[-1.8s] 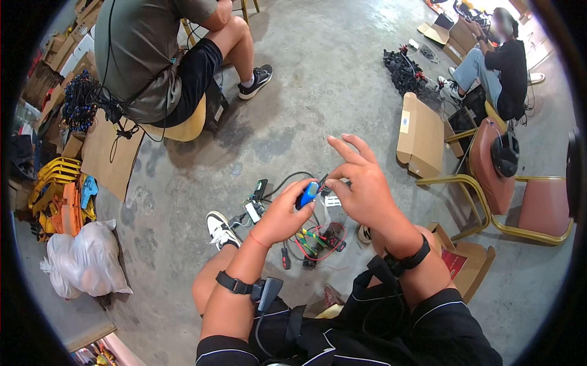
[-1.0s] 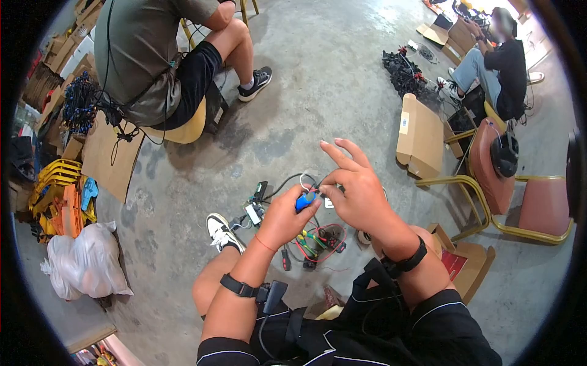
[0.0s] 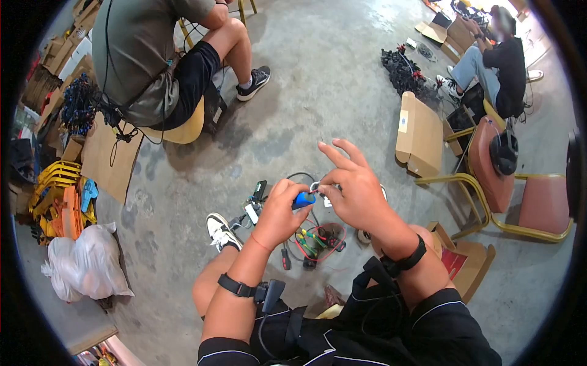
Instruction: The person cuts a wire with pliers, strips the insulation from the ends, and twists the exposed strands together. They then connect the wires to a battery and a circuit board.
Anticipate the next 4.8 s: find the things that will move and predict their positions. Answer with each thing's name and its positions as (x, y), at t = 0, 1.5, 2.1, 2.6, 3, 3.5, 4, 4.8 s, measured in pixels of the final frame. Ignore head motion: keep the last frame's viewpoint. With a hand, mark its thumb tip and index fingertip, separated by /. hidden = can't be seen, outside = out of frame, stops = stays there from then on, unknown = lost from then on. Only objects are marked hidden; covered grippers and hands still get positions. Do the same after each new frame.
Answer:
small blue battery with wire leads: (304, 199) (302, 196) (303, 203) (293, 197) (289, 195) (290, 194) (289, 195) (299, 198)
left hand: (308, 206)/(307, 189) (312, 208)/(307, 187) (314, 209)/(306, 191) (315, 201)/(299, 197) (312, 197)/(300, 192) (302, 198)/(291, 186) (302, 195)/(292, 183) (302, 209)/(300, 187)

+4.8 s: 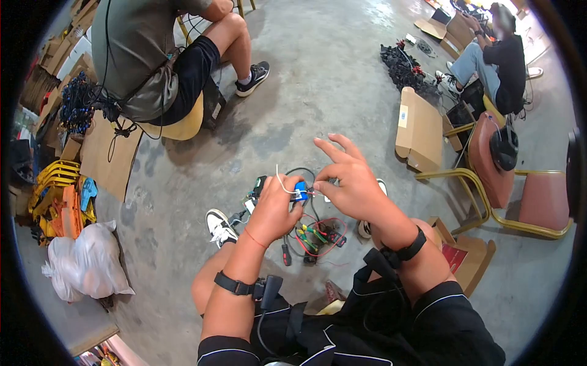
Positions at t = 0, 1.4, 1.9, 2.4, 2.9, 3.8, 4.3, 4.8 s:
left hand: (303, 203)/(301, 180) (299, 198)/(293, 182) (300, 193)/(294, 177) (303, 200)/(296, 188) (302, 194)/(294, 184) (299, 189)/(286, 185) (302, 196)/(295, 181) (297, 196)/(294, 179)
right hand: (320, 186)/(321, 182) (318, 188)/(317, 185) (315, 180)/(316, 175) (316, 183)/(317, 179) (316, 190)/(318, 186) (323, 171)/(326, 163) (313, 186)/(314, 181) (315, 190)/(314, 185)

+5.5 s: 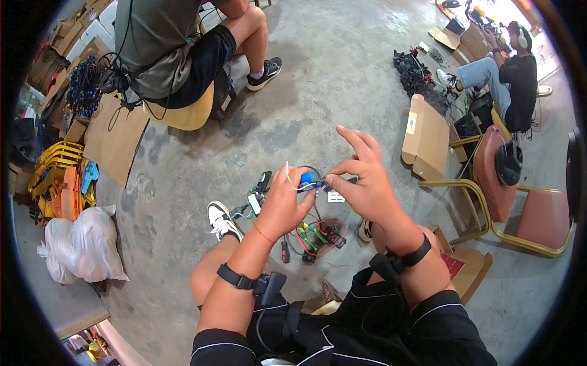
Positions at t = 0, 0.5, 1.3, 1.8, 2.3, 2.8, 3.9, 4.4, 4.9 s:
small blue battery with wire leads: (307, 181) (309, 189) (307, 195) (307, 194) (307, 184) (301, 185) (314, 196) stops
left hand: (312, 191)/(307, 173) (307, 201)/(313, 178) (309, 195)/(304, 177) (307, 199)/(307, 180) (320, 190)/(309, 178) (315, 188)/(301, 181) (324, 204)/(312, 188) (324, 196)/(318, 179) (313, 202)/(318, 185)
right hand: (331, 181)/(331, 175) (335, 190)/(334, 185) (333, 186)/(333, 181) (333, 187)/(333, 183) (333, 185)/(334, 179) (330, 179)/(332, 159) (328, 185)/(331, 181) (332, 182)/(337, 178) (333, 199)/(335, 193)

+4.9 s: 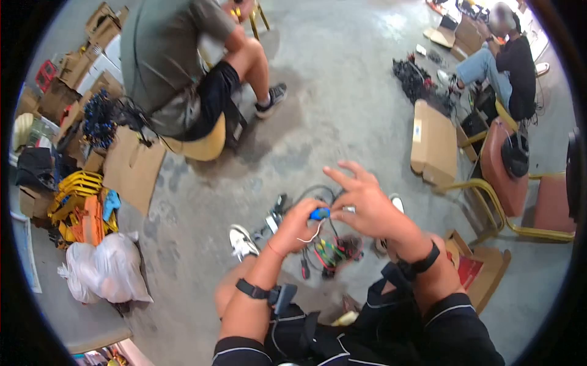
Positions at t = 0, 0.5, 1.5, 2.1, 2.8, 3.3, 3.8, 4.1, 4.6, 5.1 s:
right hand: (336, 216)/(337, 210) (335, 203)/(336, 199) (341, 211)/(342, 208) (341, 205)/(341, 202) (339, 200)/(341, 198) (342, 187)/(344, 178) (331, 207)/(334, 201) (330, 207)/(333, 200) (332, 206)/(337, 201) (334, 203)/(337, 198)

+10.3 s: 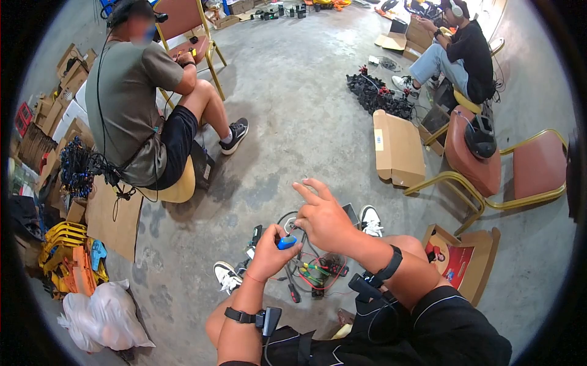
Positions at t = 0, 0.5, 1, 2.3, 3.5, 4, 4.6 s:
small blue battery with wire leads: (286, 242) (284, 238) (268, 230) (282, 235) (283, 241) stops
left hand: (296, 245)/(285, 236) (298, 245)/(293, 229) (278, 230)/(262, 223) (299, 242)/(288, 224) (301, 245)/(286, 236) (295, 248)/(291, 232) (306, 242)/(299, 240)
right hand: (301, 223)/(303, 220) (301, 220)/(303, 217) (294, 216)/(295, 206) (296, 224)/(298, 220) (293, 237)/(296, 232) (301, 239)/(302, 234) (294, 229)/(294, 226)

